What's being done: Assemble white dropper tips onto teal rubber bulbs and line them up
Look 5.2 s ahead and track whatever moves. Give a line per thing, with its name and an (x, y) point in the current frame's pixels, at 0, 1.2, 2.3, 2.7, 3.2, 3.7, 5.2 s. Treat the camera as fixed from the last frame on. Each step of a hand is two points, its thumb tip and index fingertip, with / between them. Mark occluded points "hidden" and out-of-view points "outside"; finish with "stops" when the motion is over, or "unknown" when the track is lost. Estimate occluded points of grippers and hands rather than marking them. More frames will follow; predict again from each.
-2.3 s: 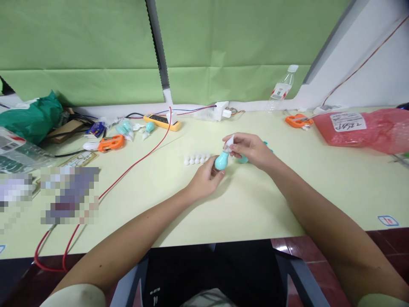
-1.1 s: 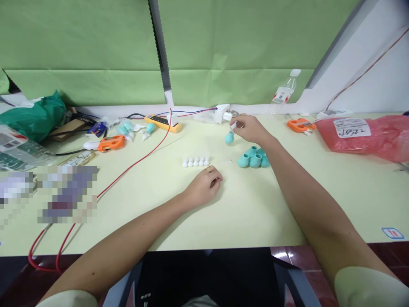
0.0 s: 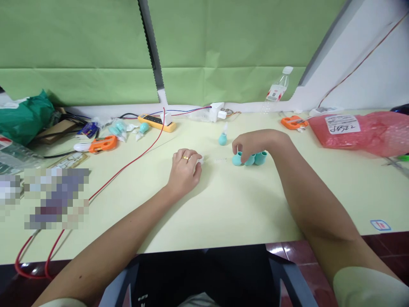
left hand: (197, 164)/(202, 160) (201, 161)/(202, 163) (203, 164)/(200, 165) (194, 158)/(195, 153) (197, 160)/(197, 155) (200, 161)/(200, 158) (197, 156)/(195, 161)

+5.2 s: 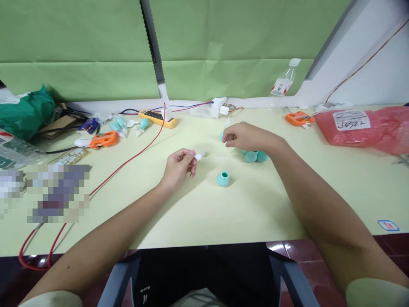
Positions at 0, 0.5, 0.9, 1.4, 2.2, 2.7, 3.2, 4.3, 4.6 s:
white dropper tip: (198, 157) (201, 159) (199, 157) (196, 156) (197, 156) (198, 157) (199, 158) (253, 120) (251, 120)
clear plastic collar: hidden hidden (206, 151) (208, 157) (204, 154) (204, 155) (203, 158) (257, 118) (255, 118)
left hand: (197, 152)/(195, 158) (200, 161)/(199, 158) (198, 158)/(198, 156) (197, 153)/(196, 153) (199, 155)/(195, 159) (199, 156)/(194, 159) (198, 161)/(195, 164) (228, 157)/(227, 159) (229, 154)/(226, 161)
right hand: (227, 145)/(227, 145) (210, 153)/(201, 152) (209, 152)/(209, 152) (209, 162)/(205, 152) (205, 159)/(203, 160) (206, 160)/(205, 161) (203, 162)/(204, 164) (244, 132)/(252, 128) (246, 131)/(251, 128)

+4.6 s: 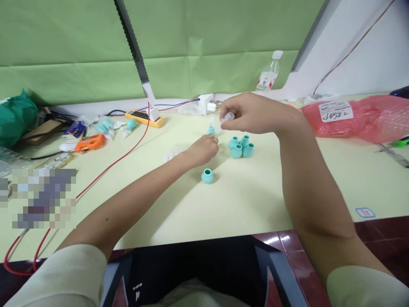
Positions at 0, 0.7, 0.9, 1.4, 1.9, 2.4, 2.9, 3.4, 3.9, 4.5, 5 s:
white dropper tip: (227, 118) (196, 141) (195, 140) (195, 138) (196, 138) (195, 138) (195, 139) (193, 141) (191, 142) (182, 141) (180, 140)
clear plastic collar: (231, 116) (199, 137) (198, 138) (197, 137) (198, 136) (197, 137) (197, 138) (195, 139) (194, 141) (188, 141) (187, 139)
left hand: (214, 152)/(212, 159) (191, 145)/(193, 144) (192, 145)/(194, 146) (191, 145)/(192, 145) (191, 142)/(191, 144) (192, 142)/(189, 143) (191, 141)/(189, 144) (189, 142)/(188, 144) (189, 144)/(185, 147) (191, 144)/(181, 140) (191, 145)/(184, 138)
right hand: (224, 129)/(227, 126) (197, 148)/(196, 147) (197, 149)/(194, 147) (195, 148)/(191, 145) (197, 146)/(192, 145) (198, 146)/(191, 145) (196, 147)/(189, 145) (193, 150)/(191, 146) (196, 149)/(187, 148) (194, 140)/(187, 142) (194, 142)/(185, 138)

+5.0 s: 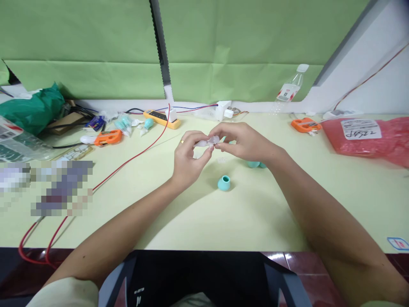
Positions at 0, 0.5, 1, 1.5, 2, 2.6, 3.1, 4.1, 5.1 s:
teal rubber bulb: (224, 183) (224, 183) (224, 183) (217, 172) (206, 161) (203, 164) (204, 168) (204, 166) (228, 154)
white dropper tip: (204, 143) (208, 147) (233, 128) (220, 129) (217, 141) (221, 151) (221, 155) (217, 161) (233, 135)
clear plastic collar: (212, 142) (215, 146) (226, 136) (218, 141) (214, 149) (213, 158) (214, 161) (213, 163) (232, 143)
left hand: (215, 148)/(209, 141) (217, 151)/(212, 143) (230, 189)/(223, 164) (222, 177)/(221, 171) (215, 165)/(212, 158) (215, 164)/(209, 166) (216, 167)/(209, 168) (211, 165)/(204, 164) (218, 168)/(215, 161)
right hand: (218, 146)/(209, 142) (218, 150)/(214, 150) (224, 141)/(225, 136) (215, 139)/(211, 134) (213, 151)/(210, 147) (217, 159)/(214, 160) (217, 164)/(214, 165) (212, 163)/(219, 167) (230, 131)/(233, 135)

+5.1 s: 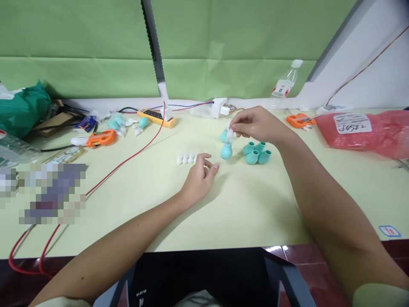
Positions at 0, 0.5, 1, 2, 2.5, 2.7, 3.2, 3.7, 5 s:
teal rubber bulb: (226, 152) (217, 137) stops
white dropper tip: (230, 133) (222, 124) (219, 122) (218, 123) stops
clear plastic collar: (229, 141) (220, 129) (218, 128) stops
left hand: (216, 166)/(212, 159) (221, 176)/(222, 179) (221, 177)/(222, 180) (221, 176)/(222, 180) (221, 177)/(221, 180) (221, 177)/(221, 180) (215, 170)/(216, 172) (199, 157)/(201, 152) (194, 162)/(202, 156)
right hand: (227, 129)/(230, 132) (224, 119)/(222, 121) (215, 118)/(216, 118) (216, 119)/(216, 123) (217, 119)/(216, 123) (217, 119)/(216, 124) (218, 120)/(217, 125) (224, 113)/(220, 113) (226, 156)/(223, 159)

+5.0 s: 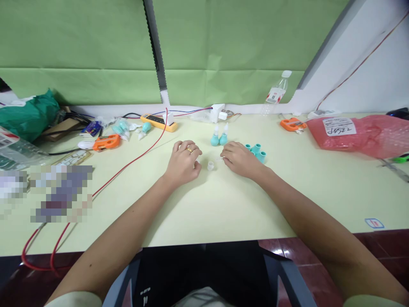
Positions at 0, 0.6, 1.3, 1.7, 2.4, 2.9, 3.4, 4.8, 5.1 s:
left hand: (196, 162)/(204, 157) (211, 169)/(216, 167) (211, 162)/(210, 158) (211, 165)/(211, 159) (212, 165)/(210, 158) (212, 164)/(209, 157) (212, 163)/(209, 157) (210, 163)/(211, 158) (211, 164)/(214, 161)
right hand: (225, 157)/(222, 160) (227, 159)/(227, 163) (225, 156)/(223, 160) (218, 161)/(214, 161) (217, 161)/(214, 162) (217, 159)/(215, 161) (216, 160)/(216, 160) (216, 160)/(214, 160) (213, 163)/(213, 157)

